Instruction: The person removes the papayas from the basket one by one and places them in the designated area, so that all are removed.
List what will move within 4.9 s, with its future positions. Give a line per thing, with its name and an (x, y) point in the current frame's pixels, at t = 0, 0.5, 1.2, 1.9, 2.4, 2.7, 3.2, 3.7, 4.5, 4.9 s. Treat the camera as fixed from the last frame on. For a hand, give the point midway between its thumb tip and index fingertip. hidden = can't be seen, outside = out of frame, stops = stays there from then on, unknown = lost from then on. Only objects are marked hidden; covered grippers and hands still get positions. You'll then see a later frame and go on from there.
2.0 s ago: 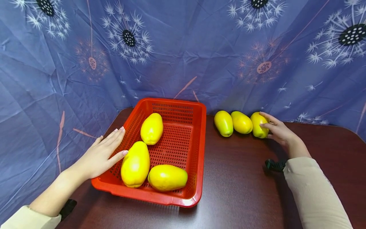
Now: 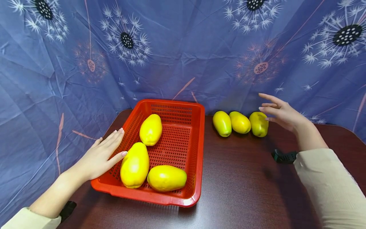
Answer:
right hand: (264, 100) (244, 94) (215, 98) (189, 100) (180, 99) (173, 100) (165, 106) (159, 112) (150, 121) (148, 122)

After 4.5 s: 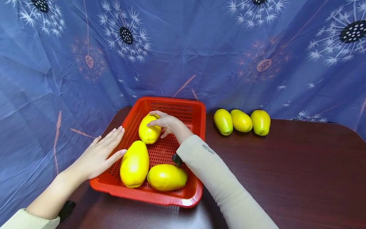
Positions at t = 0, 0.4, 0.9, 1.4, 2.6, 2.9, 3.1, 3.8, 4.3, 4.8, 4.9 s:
yellow papaya: (150, 129) (149, 130) (149, 129) (147, 127) (154, 117) (157, 113) (160, 113) (183, 118) (198, 124) (208, 129) (212, 131)
right hand: (150, 119) (148, 120) (148, 121) (147, 119) (157, 107) (162, 102) (165, 101) (189, 106) (205, 112) (215, 118) (218, 120)

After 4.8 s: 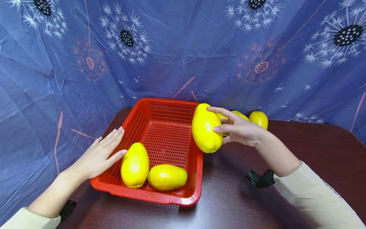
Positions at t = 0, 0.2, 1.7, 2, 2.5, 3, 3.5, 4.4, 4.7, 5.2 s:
yellow papaya: (207, 128) (211, 131) (228, 152) (229, 154) (230, 153) (230, 152) (229, 152) (230, 152) (229, 151) (228, 149)
right hand: (214, 118) (217, 121) (233, 143) stops

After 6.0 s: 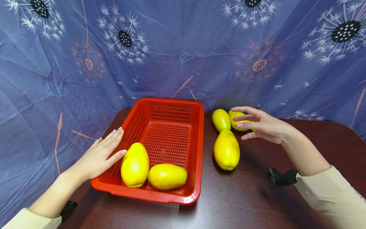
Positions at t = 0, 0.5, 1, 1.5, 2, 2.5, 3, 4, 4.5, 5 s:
right hand: (238, 117) (212, 110) (179, 113) (159, 116) (151, 135) (159, 164) (163, 173) (163, 177) (164, 177) (158, 169)

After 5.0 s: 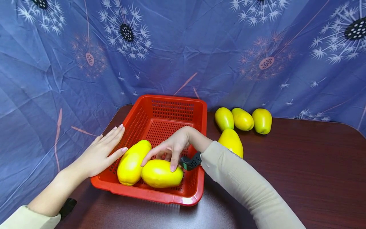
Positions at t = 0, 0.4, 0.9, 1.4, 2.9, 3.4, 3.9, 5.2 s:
yellow papaya: (162, 174) (158, 169) (153, 161) (151, 139) (216, 130) (239, 131) (254, 136) (258, 151)
right hand: (159, 168) (156, 162) (152, 153) (153, 130) (223, 120) (246, 122) (261, 126) (261, 140)

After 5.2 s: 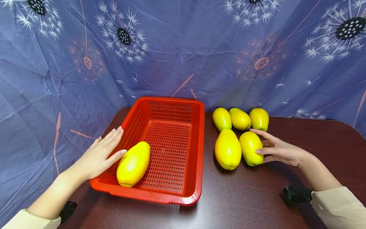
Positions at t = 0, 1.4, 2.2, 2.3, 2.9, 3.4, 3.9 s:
right hand: (258, 139) (261, 137) (265, 120) (262, 118) (241, 109) (211, 108) (182, 114)

